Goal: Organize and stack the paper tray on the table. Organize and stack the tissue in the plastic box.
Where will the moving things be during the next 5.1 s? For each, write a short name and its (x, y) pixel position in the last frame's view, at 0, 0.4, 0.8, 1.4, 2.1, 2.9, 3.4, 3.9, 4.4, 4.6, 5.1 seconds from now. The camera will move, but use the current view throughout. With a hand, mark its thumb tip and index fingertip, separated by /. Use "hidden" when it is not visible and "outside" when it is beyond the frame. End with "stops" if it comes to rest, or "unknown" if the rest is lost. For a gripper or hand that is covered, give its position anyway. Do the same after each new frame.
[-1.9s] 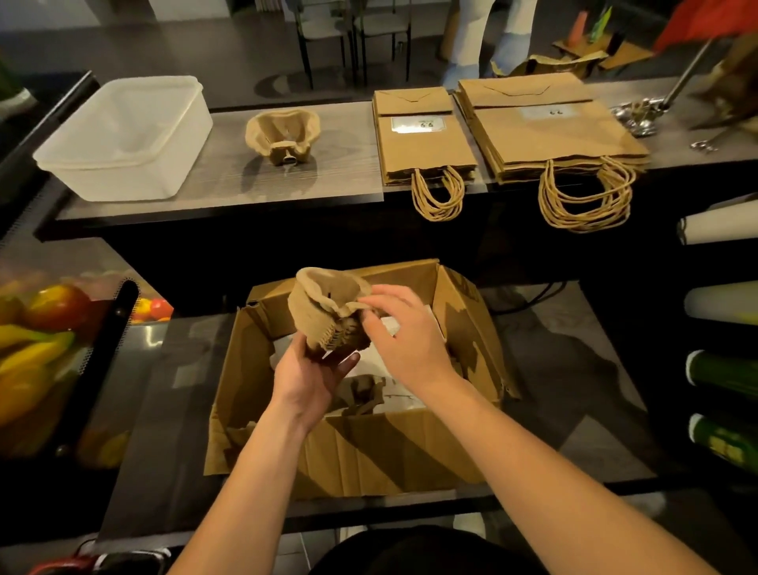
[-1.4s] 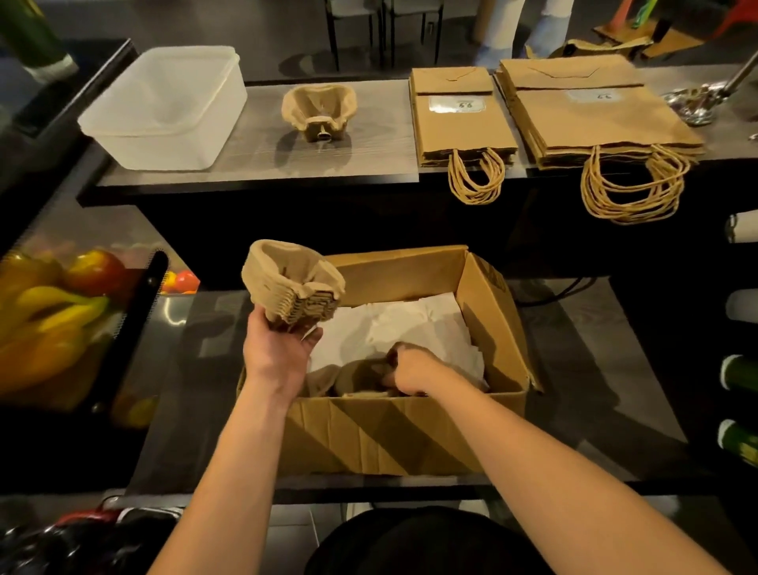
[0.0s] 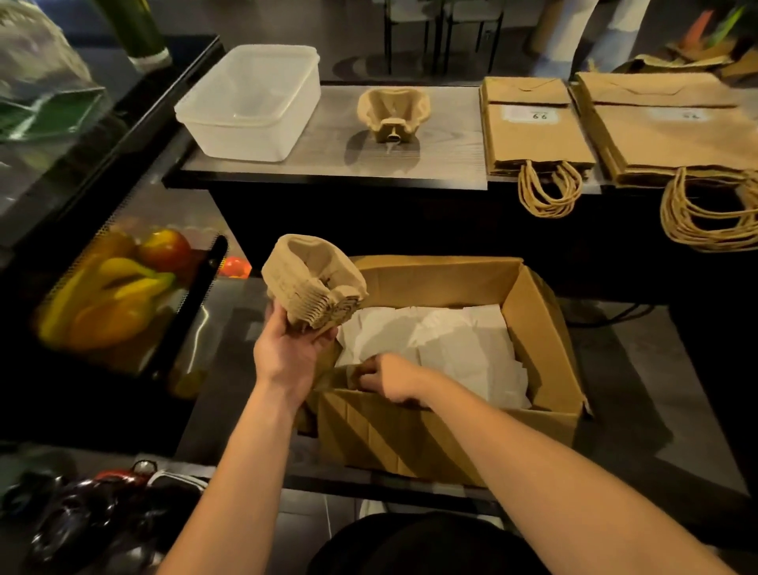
stack of brown pulp cup trays: (313, 283) (345, 277) (398, 279) (421, 278) (405, 112) (389, 96) (404, 82) (405, 71) (405, 78) stops
single brown pulp cup tray: (343, 377) (431, 258) (432, 259) hidden hidden hidden hidden hidden hidden hidden hidden
left hand: (279, 306)/(291, 287) (313, 301)/(329, 286) (365, 289)/(381, 278) (388, 287)/(430, 292) (368, 134)/(352, 112) (386, 135)/(354, 107) (397, 121)/(374, 122) (391, 103)/(362, 81) (427, 198)/(430, 195) (444, 303)/(436, 281) (424, 353)/(409, 332)
right hand: (357, 377)/(361, 376) (447, 283)/(441, 270) (458, 287)/(445, 273) (439, 295)/(446, 300) (406, 153)/(427, 113) (396, 129)/(408, 103) (411, 111)/(423, 71) (410, 99)/(424, 58) (418, 190)/(423, 185) (435, 288)/(439, 277) (465, 354)/(476, 336)

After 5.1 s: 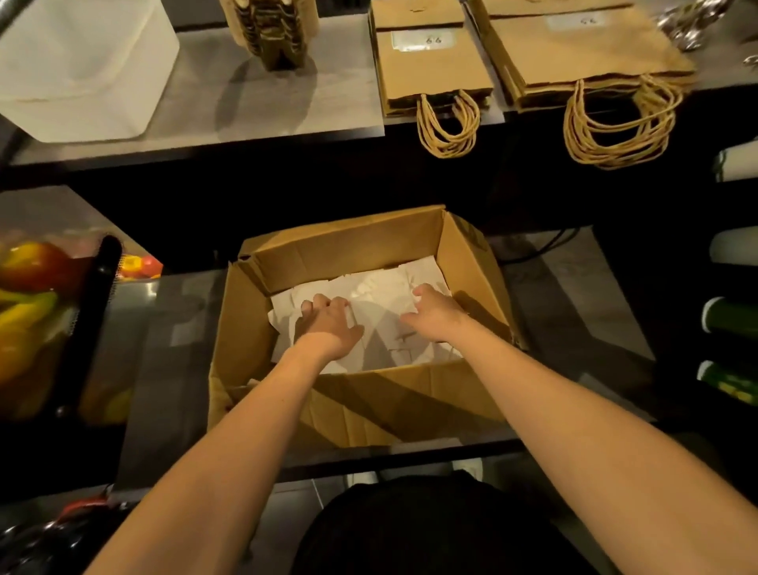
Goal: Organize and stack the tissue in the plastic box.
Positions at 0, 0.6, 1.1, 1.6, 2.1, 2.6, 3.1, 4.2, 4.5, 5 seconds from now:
stack of white tissues: (385, 306) (394, 307) (399, 293) (405, 264) (400, 255) (386, 234) (386, 267) (414, 276) (426, 287) (410, 300)
left hand: (362, 322)/(345, 302) (386, 301)/(372, 284) (393, 283)/(393, 274) (390, 266)/(411, 280) (371, 239)/(385, 239) (369, 159)/(379, 162) (412, 230)/(410, 210) (418, 254)/(407, 230) (363, 280)/(348, 265) (342, 310)/(311, 288)
right hand: (403, 314)/(413, 293) (404, 291)/(424, 277) (416, 274)/(416, 272) (428, 244)/(412, 246) (445, 237)/(418, 236) (426, 249)/(414, 250) (461, 222)/(407, 236) (421, 260)/(415, 256) (435, 272)/(433, 264) (402, 287)/(405, 278)

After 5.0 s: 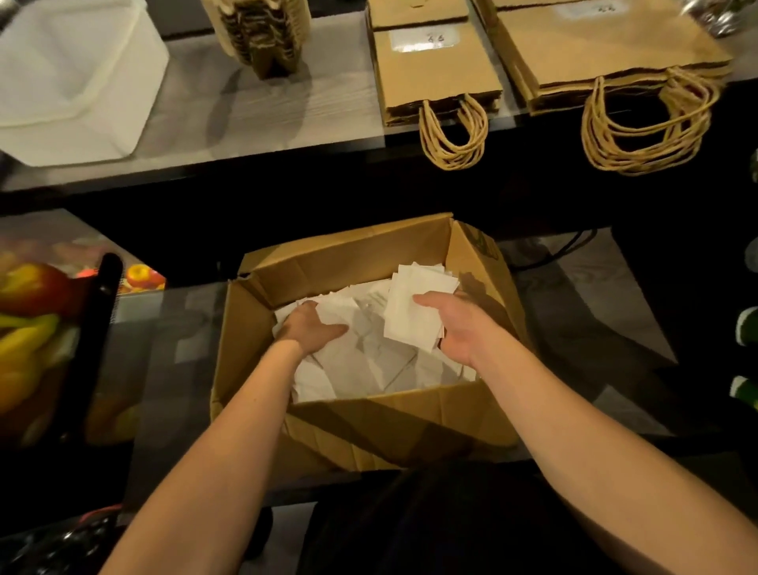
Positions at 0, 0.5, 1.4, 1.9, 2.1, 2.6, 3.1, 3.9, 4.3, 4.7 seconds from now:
stack of white tissues: (419, 306) (426, 299) (437, 280) (404, 273) (413, 273) (415, 279) (411, 283) (417, 272) (419, 258) (422, 257)
small bunch of white tissues: (332, 326) (325, 297) (396, 302) (402, 251) (425, 261) hidden hidden hidden hidden hidden
left hand: (348, 325)/(315, 301) (325, 292)/(298, 263) (403, 289)/(397, 261) (401, 222)/(396, 197) (427, 231)/(420, 200) (425, 224)/(421, 211) (291, 167)/(330, 176) (405, 259)/(389, 231) (397, 275)/(360, 264) (396, 294)/(380, 311)
right hand: (409, 302)/(412, 291) (420, 295)/(425, 284) (449, 259)/(428, 265) (427, 256)/(405, 259) (433, 255)/(402, 255) (460, 243)/(405, 250) (410, 277)/(401, 269) (448, 245)/(410, 256) (429, 255)/(410, 252) (436, 246)/(417, 239)

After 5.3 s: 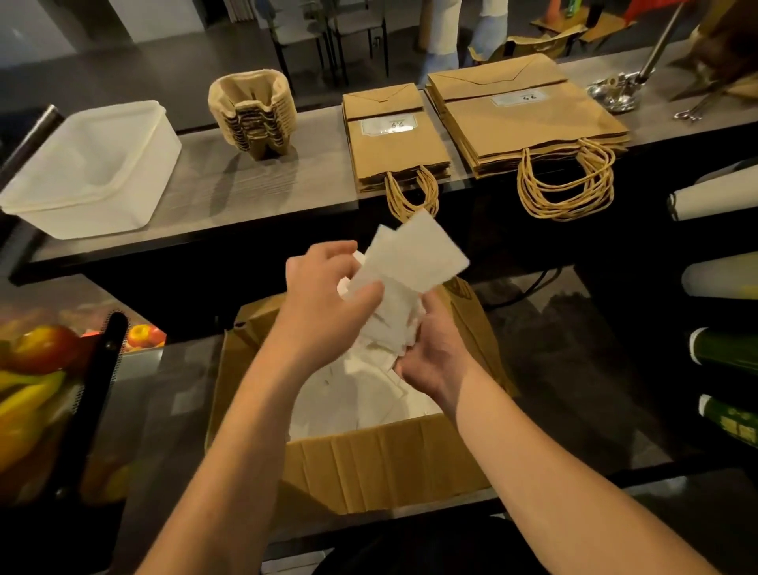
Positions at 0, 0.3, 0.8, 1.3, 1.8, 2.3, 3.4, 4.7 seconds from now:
stack of white tissues: (393, 290) (388, 304) (381, 316) (396, 324) (414, 325) (418, 320) (391, 350) (431, 326)
loose bunch of white tissues: hidden hidden hidden hidden hidden (317, 383) (321, 372) (313, 316)
left hand: (382, 280)/(381, 282) (347, 279)/(327, 266) (286, 249)/(284, 249) (367, 304)/(359, 291) (385, 312)/(366, 298) (403, 311)/(396, 311) (357, 398)/(337, 369) (306, 310)/(310, 293)
right hand: (404, 277)/(367, 280) (437, 269)/(380, 278) (382, 313)/(376, 308) (405, 306)/(390, 304) (409, 317)/(405, 309) (412, 305)/(408, 309) (382, 344)/(398, 335) (421, 318)/(434, 313)

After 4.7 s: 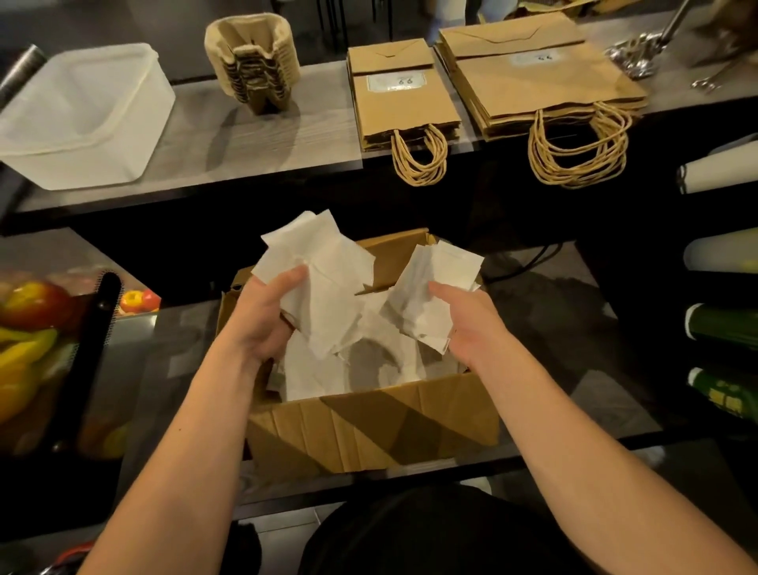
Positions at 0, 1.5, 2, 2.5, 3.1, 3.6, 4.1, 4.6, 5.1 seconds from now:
stack of white tissues: (432, 293) (418, 280) (420, 281) (404, 287) (402, 276) (415, 272) (394, 277) (409, 270) (399, 272)
loose bunch of white tissues: (314, 276) (364, 325) (315, 255) (399, 279) (390, 266) (323, 250) (381, 264) (356, 272) hidden
left hand: (307, 271)/(311, 254) (380, 308)/(379, 287) (317, 234)/(321, 238) (399, 249)/(384, 230) (390, 214)/(381, 206) (307, 201)/(316, 203) (393, 218)/(382, 198) (376, 238)/(342, 195) (391, 195)/(386, 174)
right hand: (422, 284)/(435, 281) (419, 269)/(406, 264) (428, 262)/(419, 267) (434, 244)/(391, 251) (422, 251)/(397, 255) (429, 253)/(410, 258) (420, 248)/(387, 254) (426, 248)/(402, 247) (435, 234)/(392, 242)

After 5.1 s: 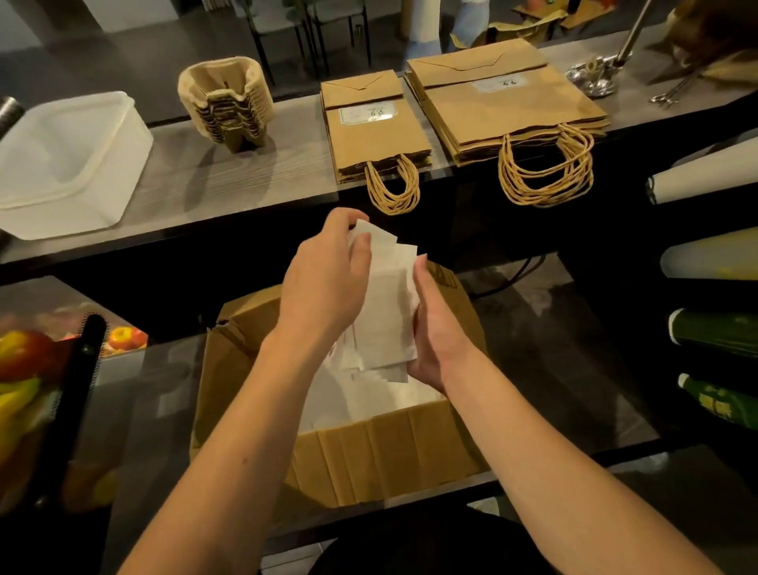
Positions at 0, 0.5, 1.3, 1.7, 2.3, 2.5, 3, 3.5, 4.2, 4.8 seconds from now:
stack of white tissues: (379, 302) (397, 296) (405, 293) (408, 292) (387, 287) (388, 290) (370, 272) (378, 278) (351, 281) (244, 144)
left hand: (365, 229)/(359, 208) (366, 283)/(339, 258) (393, 308)/(381, 289) (373, 336)/(372, 327) (369, 289)/(374, 263) (386, 277)/(387, 260) (363, 256)/(362, 247) (377, 268)/(368, 251) (343, 258)/(298, 210) (248, 134)/(220, 118)
right hand: (411, 264)/(371, 272) (403, 280)/(389, 277) (430, 263)/(396, 273) (423, 266)/(407, 270) (398, 284)/(384, 283) (393, 284)/(377, 284) (374, 301)/(382, 301) (368, 309)/(378, 296) (382, 239)/(336, 256) (237, 140)/(246, 123)

